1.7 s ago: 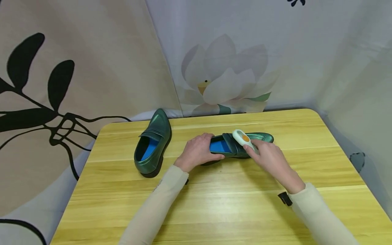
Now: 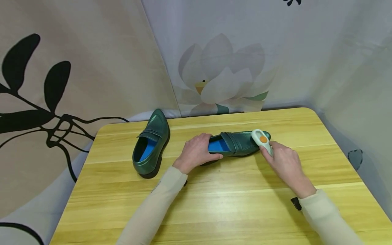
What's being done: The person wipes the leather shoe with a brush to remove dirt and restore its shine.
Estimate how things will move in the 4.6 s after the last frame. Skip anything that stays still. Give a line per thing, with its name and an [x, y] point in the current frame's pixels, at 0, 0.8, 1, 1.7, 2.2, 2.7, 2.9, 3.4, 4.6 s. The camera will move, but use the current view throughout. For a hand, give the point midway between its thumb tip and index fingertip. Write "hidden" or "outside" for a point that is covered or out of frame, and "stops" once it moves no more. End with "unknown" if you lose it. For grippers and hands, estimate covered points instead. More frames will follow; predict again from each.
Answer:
green leather loafer: [235, 144] [234, 144] [234, 144] [234, 144] [235, 144] [234, 139] stops
white and orange shoe brush: [262, 140] [274, 138] [270, 140] [275, 132] [277, 133] [281, 131] [283, 130] [274, 128] [256, 124]
left hand: [213, 146] [213, 146] [213, 146] [213, 147] [214, 146] [211, 140] [211, 138] [213, 143] [212, 145]
right hand: [262, 146] [272, 146] [269, 148] [274, 139] [276, 140] [280, 138] [282, 137] [272, 135] [257, 133]

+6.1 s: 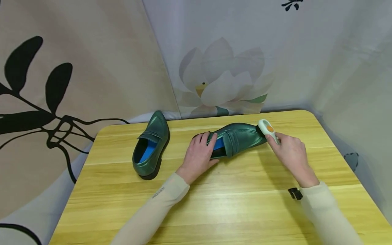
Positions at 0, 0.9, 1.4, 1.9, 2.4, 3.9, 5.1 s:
white and orange shoe brush: [268, 129] [278, 132] [251, 124] [273, 132] [245, 127] [215, 154] [216, 148]
left hand: [214, 147] [203, 141] [203, 144] [203, 146] [201, 147] [204, 151] [205, 152]
right hand: [266, 135] [279, 140] [254, 128] [274, 135] [247, 130] [219, 158] [218, 153]

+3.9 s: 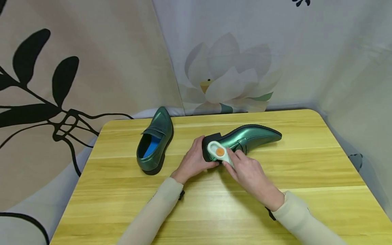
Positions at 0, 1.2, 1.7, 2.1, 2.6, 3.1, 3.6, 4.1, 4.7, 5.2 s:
green leather loafer: [239, 140] [240, 138] [240, 137] [242, 137] [244, 138] [235, 146] [241, 143] stops
white and orange shoe brush: [219, 152] [220, 145] [221, 140] [224, 137] [230, 136] [240, 136] [277, 129] [285, 134] [290, 136] [287, 132]
left hand: [208, 148] [209, 149] [209, 150] [215, 147] [216, 148] [218, 149] [214, 149] stops
right hand: [223, 155] [222, 150] [222, 145] [225, 142] [231, 141] [243, 140] [275, 134] [281, 146] [289, 148] [286, 139]

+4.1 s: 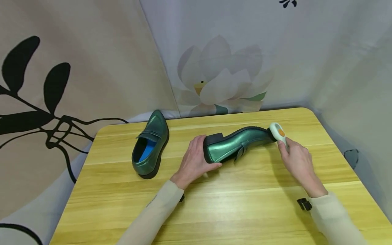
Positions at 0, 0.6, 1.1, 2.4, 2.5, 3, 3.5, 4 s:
green leather loafer: [236, 143] [237, 142] [236, 142] [230, 149] [240, 137] [236, 140] [237, 139] [239, 137]
white and orange shoe brush: [279, 133] [284, 135] [281, 131] [237, 140] [232, 144] [224, 155] [226, 152] [225, 142]
right hand: [276, 145] [283, 147] [280, 138] [239, 146] [233, 149] [227, 157] [228, 155] [227, 147]

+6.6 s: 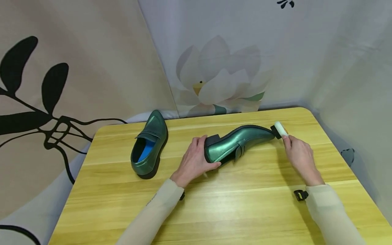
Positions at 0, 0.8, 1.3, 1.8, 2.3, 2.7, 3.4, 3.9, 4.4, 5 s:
green leather loafer: [236, 142] [234, 141] [234, 139] [234, 139] [231, 134] [227, 134] [227, 134] [227, 134] [231, 131] [231, 132]
white and orange shoe brush: [281, 131] [254, 129] [269, 126] [277, 124] [281, 122] [278, 122] [277, 122] [274, 122] [271, 125] [270, 126]
left hand: [210, 149] [211, 148] [211, 148] [210, 147] [206, 141] [203, 139] [205, 142] [214, 128] [228, 132] [223, 133]
right hand: [283, 141] [255, 134] [267, 134] [277, 135] [280, 129] [279, 129] [278, 129] [275, 130] [272, 132] [271, 133]

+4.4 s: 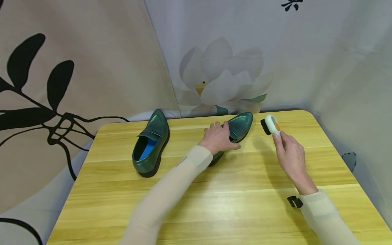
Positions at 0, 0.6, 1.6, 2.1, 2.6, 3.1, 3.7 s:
green leather loafer: [233, 132] [232, 132] [205, 126] [154, 120] [112, 123] [119, 136] [127, 141]
white and orange shoe brush: [272, 126] [271, 127] [267, 126] [264, 126] stops
left hand: [229, 133] [224, 133] [196, 129] [146, 122] [101, 123] [112, 136] [121, 144]
right hand: [273, 133] [272, 134] [269, 135] [265, 135] stops

